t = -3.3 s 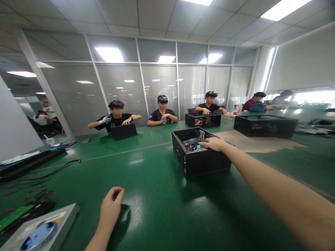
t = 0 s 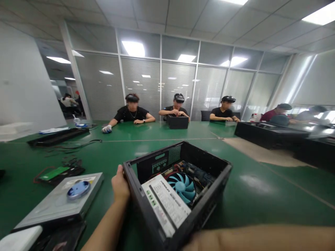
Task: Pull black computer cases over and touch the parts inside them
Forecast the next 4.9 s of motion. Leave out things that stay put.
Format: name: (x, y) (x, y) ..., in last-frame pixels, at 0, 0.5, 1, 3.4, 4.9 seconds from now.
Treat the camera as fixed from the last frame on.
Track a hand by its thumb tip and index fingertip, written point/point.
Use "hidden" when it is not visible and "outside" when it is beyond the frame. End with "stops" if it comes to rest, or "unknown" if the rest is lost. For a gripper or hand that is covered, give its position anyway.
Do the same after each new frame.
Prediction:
black computer case with blue fan: (178, 194) (154, 130) stops
black computer case with red fan: (318, 151) (318, 151) (318, 151) (236, 155) (216, 213)
left hand: (122, 166)/(132, 174) (134, 167)/(131, 163) (139, 169)/(137, 169) (168, 188)/(164, 177) (153, 171)/(160, 173)

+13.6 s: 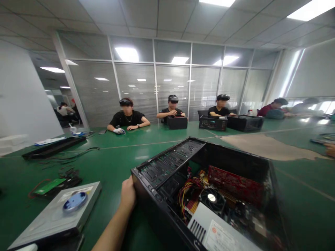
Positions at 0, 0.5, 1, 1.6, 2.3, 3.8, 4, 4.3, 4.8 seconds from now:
black computer case with drive bays and red card: (209, 199) (147, 139) (145, 127) stops
black computer case with black fan and yellow caution label: (245, 123) (245, 123) (245, 123) (245, 123) (245, 123) (245, 123) (245, 123) (261, 147) (242, 148)
left hand: (135, 175)/(138, 183) (130, 174)/(131, 175) (138, 174)/(139, 174) (140, 177)/(140, 176) (151, 189)/(147, 186) (152, 186)/(149, 183) (152, 184)/(148, 182) (153, 185)/(149, 183) (156, 182)/(150, 183)

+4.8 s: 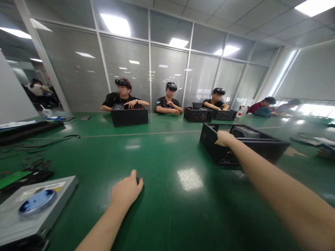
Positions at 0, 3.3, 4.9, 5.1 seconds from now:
black computer case with black fan and yellow caution label: (241, 145) (196, 236) (132, 161) (137, 113)
right hand: (211, 141)/(213, 138) (236, 194)/(233, 193) (164, 188)/(148, 193) (149, 161)/(142, 154)

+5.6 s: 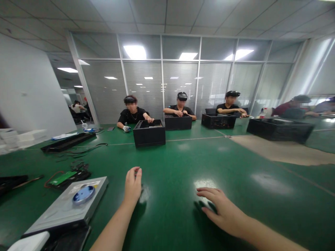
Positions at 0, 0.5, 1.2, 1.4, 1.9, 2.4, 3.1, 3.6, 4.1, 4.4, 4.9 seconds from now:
left hand: (140, 170)/(141, 169) (155, 177)/(153, 176) (160, 184)/(157, 183) (159, 186)/(158, 186) (160, 186)/(158, 184) (160, 186)/(158, 184) (160, 187)/(159, 186) (160, 188)/(159, 187) (161, 187)/(159, 185) (161, 186)/(159, 185) (161, 184)/(158, 184)
right hand: (206, 208)/(196, 195) (220, 191)/(214, 185) (223, 186)/(219, 180) (225, 186)/(220, 181) (224, 189)/(220, 185) (222, 189)/(219, 187) (222, 192)/(219, 190) (222, 194)/(218, 192) (222, 193)/(219, 190) (222, 193)/(219, 190) (275, 159)/(276, 150)

